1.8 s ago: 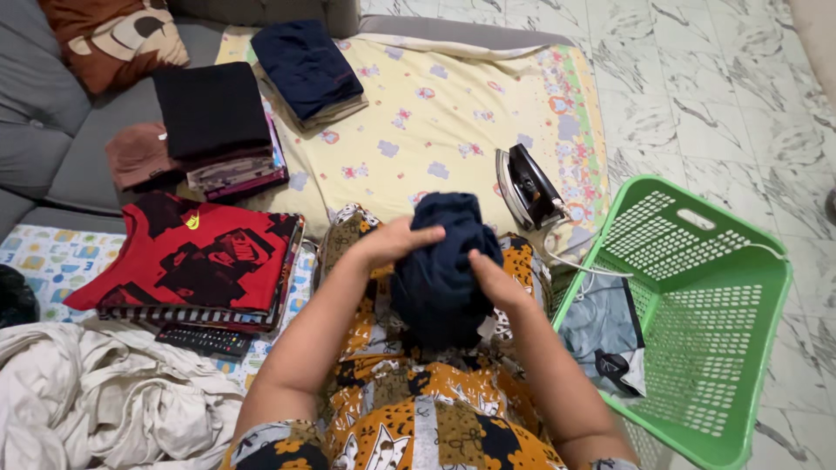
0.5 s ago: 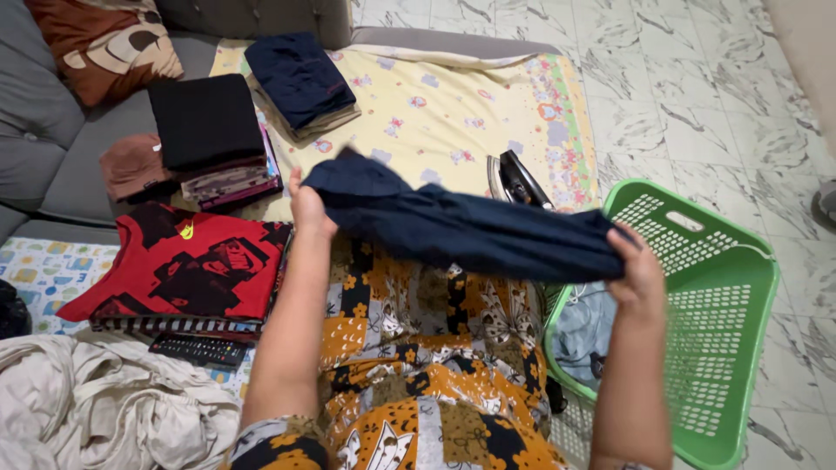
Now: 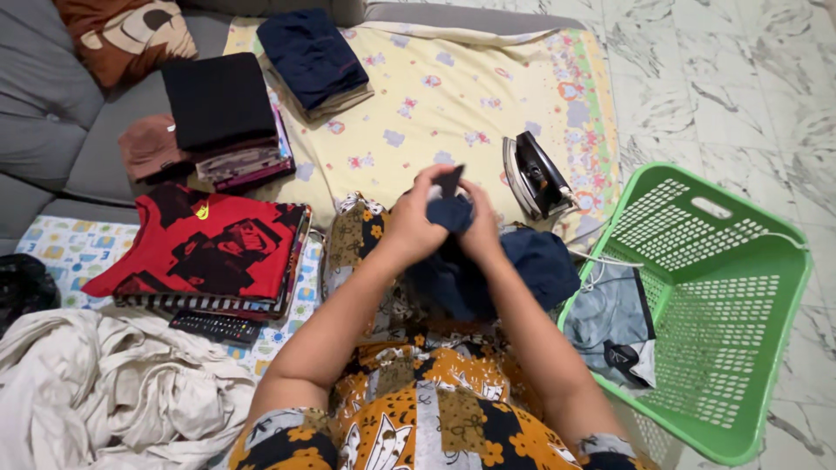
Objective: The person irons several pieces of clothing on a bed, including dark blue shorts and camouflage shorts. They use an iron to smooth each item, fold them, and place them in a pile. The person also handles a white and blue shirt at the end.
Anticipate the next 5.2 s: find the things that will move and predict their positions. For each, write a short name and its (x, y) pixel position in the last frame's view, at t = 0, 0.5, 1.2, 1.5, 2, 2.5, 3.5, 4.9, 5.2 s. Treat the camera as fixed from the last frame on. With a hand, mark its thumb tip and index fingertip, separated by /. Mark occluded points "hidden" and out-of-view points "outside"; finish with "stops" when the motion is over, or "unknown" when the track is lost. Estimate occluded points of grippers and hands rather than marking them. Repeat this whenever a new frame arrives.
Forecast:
dark blue shorts: (486, 268) (462, 217) (471, 208) (505, 228) (448, 217) (457, 214) (435, 100) (439, 112) (436, 33)
left hand: (451, 213)/(443, 164) (419, 193)/(425, 177) (429, 173)/(430, 165) (463, 251)/(474, 209) (416, 202)/(448, 193) (421, 179)/(439, 183) (440, 203)/(429, 210) (358, 132)/(355, 112) (344, 23)/(336, 7)
right hand: (452, 210)/(459, 181) (456, 215)/(480, 177) (474, 194)/(488, 176) (523, 166)/(532, 159) (470, 201)/(477, 166) (521, 193)/(526, 169) (595, 82)/(606, 76) (513, 157)/(519, 141) (600, 55)/(596, 46)

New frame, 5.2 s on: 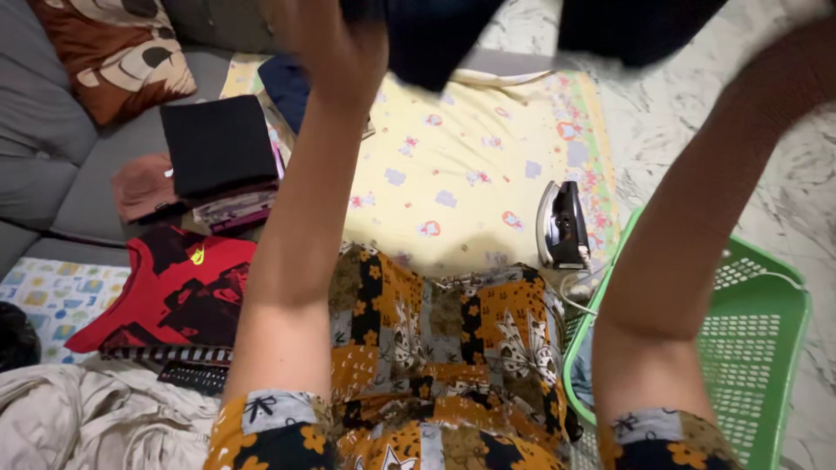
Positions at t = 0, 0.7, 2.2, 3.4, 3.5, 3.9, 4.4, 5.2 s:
dark blue shorts: (457, 23) (507, 124) (511, 271) (469, 147) (468, 144) (460, 143) stops
black and silver clothes iron: (563, 226) (563, 226) hidden (580, 204) (581, 199) (485, 208) (477, 195) (477, 146)
left hand: (359, 12)/outside (376, 100)/(367, 69) (467, 162)/(482, 85) (439, 206)/(416, 190) (435, 210)/(418, 198) (430, 200)/(421, 204) (422, 207)/(421, 206) (429, 191)/(418, 185)
right hand: (634, 59)/(630, 48) (664, 121)/(686, 97) (592, 176)/(594, 136) (574, 182)/(581, 183) (578, 177)/(588, 185) (488, 194)/(491, 186) (474, 173)/(480, 169) (479, 119)/(483, 121)

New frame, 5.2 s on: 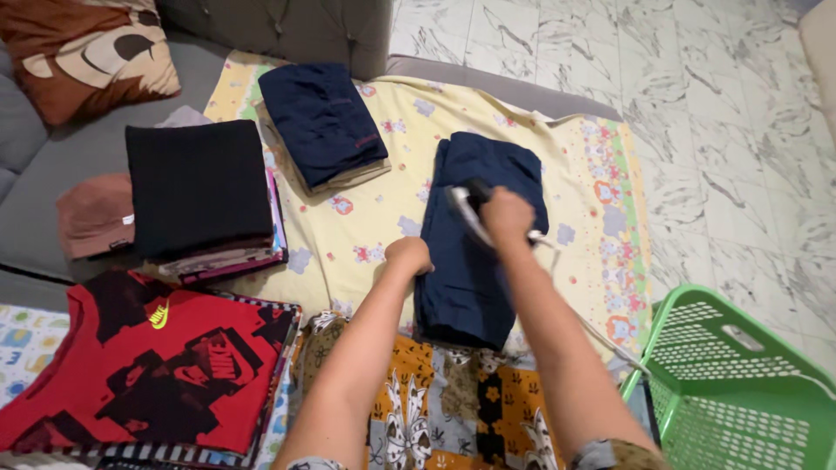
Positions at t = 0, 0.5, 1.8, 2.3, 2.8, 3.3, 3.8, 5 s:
dark blue shorts: (470, 248) (470, 248) (470, 248) (470, 248) (470, 248) (470, 248) (485, 245) outside
black and silver clothes iron: (483, 215) (469, 203) (516, 173) (521, 187) (481, 241) (482, 236) (573, 296) outside
left hand: (428, 269)/(416, 258) (432, 243)/(433, 243) (426, 224)/(423, 216) (435, 224)/(423, 229) (446, 231)/(428, 228) (443, 263)/(414, 231) (449, 301)/(412, 274) (589, 340)/(537, 253)
right hand: (495, 199)/(498, 200) (476, 190)/(481, 189) (525, 159)/(529, 159) (522, 166)/(531, 172) (491, 229)/(496, 226) (497, 220)/(496, 221) (593, 280)/(594, 281) (636, 347)/(622, 304)

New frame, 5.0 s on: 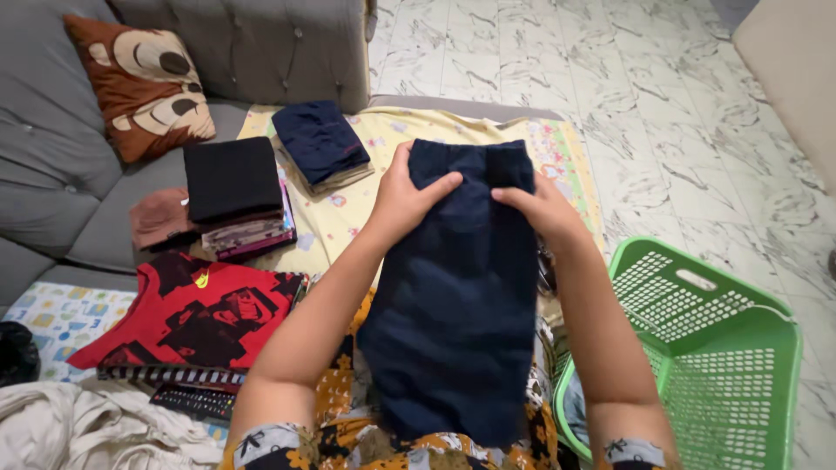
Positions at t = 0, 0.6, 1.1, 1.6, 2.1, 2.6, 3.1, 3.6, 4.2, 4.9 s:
dark blue shorts: (455, 290) (451, 174) (448, 218) (448, 211) stops
black and silver clothes iron: (546, 270) (546, 270) (529, 239) (464, 237) (411, 218) (465, 213) (434, 189) (443, 176) (453, 149) (523, 216)
left hand: (457, 180)/(425, 144) (407, 239)/(424, 222) (423, 265)/(401, 274) (408, 267)/(407, 268) (423, 274)/(421, 265) (439, 266)/(437, 247) (434, 263)/(437, 248) (440, 240)/(439, 221) (437, 243)/(438, 222) (433, 235)/(441, 219)
right hand: (501, 194)/(494, 175) (487, 241)/(482, 223) (538, 241)/(555, 233) (492, 245)/(498, 237) (428, 221)/(431, 220) (484, 215)/(487, 209) (453, 186)/(455, 186) (458, 177)/(462, 172) (469, 137)/(471, 138) (537, 210)/(544, 206)

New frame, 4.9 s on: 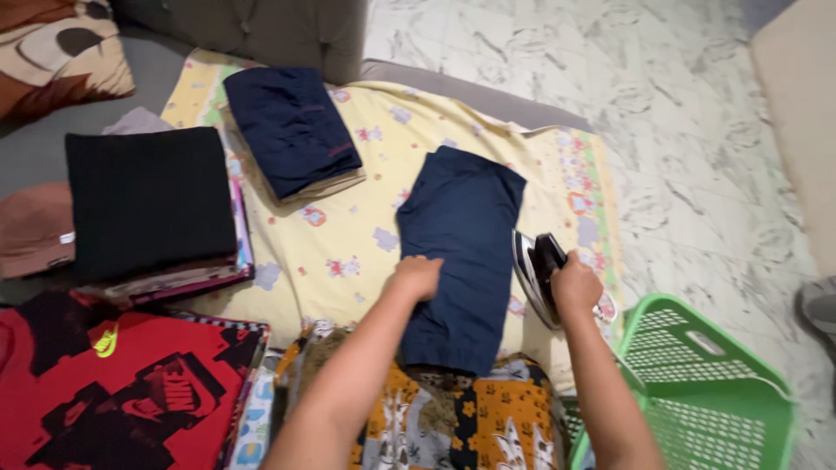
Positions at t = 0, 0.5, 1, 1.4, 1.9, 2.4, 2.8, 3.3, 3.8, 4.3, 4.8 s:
dark blue shorts: (460, 255) (460, 255) (452, 268) (462, 278) (449, 274) (455, 287) (452, 302) (450, 303) (445, 299) (448, 301) (452, 307)
black and silver clothes iron: (543, 277) (584, 313) stops
left hand: (429, 284)/(440, 259) (392, 294)/(425, 278) (391, 334)/(425, 315) (422, 304)/(402, 313) (422, 301)/(401, 288) (427, 343)/(419, 303) (396, 359)/(413, 318) (421, 367)/(392, 315) (415, 347)/(391, 326) (411, 348)/(393, 315) (399, 368)/(409, 321)
right hand: (559, 268)/(568, 265) (528, 315)/(530, 284) (488, 364)/(465, 330) (509, 330)/(510, 344) (491, 311)/(502, 307) (476, 366)/(490, 324) (483, 382)/(487, 335) (474, 371)/(501, 331) (478, 356)/(493, 341) (480, 358)/(502, 337) (453, 391)/(445, 356)

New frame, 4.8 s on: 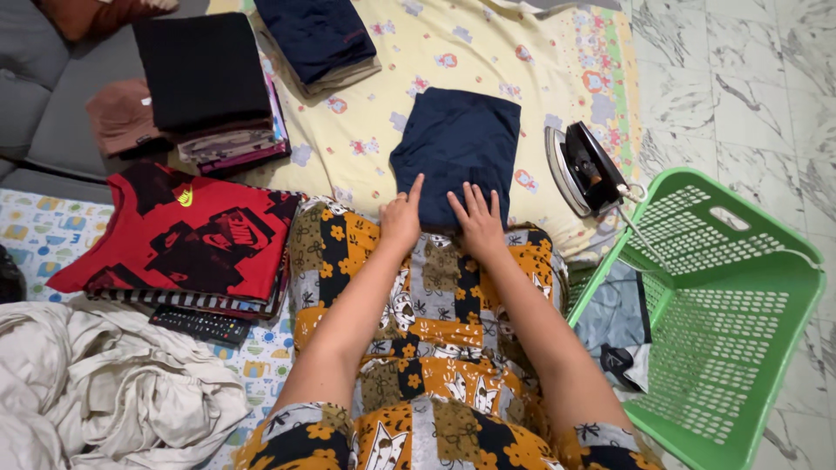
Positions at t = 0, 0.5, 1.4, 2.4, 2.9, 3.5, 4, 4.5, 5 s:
dark blue shorts: (457, 157) (454, 147) (465, 140) (452, 103) (441, 115) (441, 115) (441, 115) (441, 115) (455, 128)
black and silver clothes iron: (585, 170) (585, 170) (585, 170) (585, 170) (555, 153) (426, 159) (452, 154) (472, 114) (513, 158)
left hand: (415, 217)/(420, 173) (436, 195)/(445, 176) (438, 127)/(448, 149) (444, 139)/(411, 116) (434, 185)/(401, 170) (427, 200)/(405, 185) (430, 200)/(415, 164) (430, 203)/(415, 167) (454, 181)/(447, 190)
right hand: (459, 230)/(450, 194) (472, 217)/(452, 186) (515, 159)/(505, 156) (534, 144)/(549, 132) (565, 138)/(573, 131) (420, 139)/(421, 142) (452, 136)/(453, 136) (478, 86)/(481, 90) (529, 142)/(533, 142)

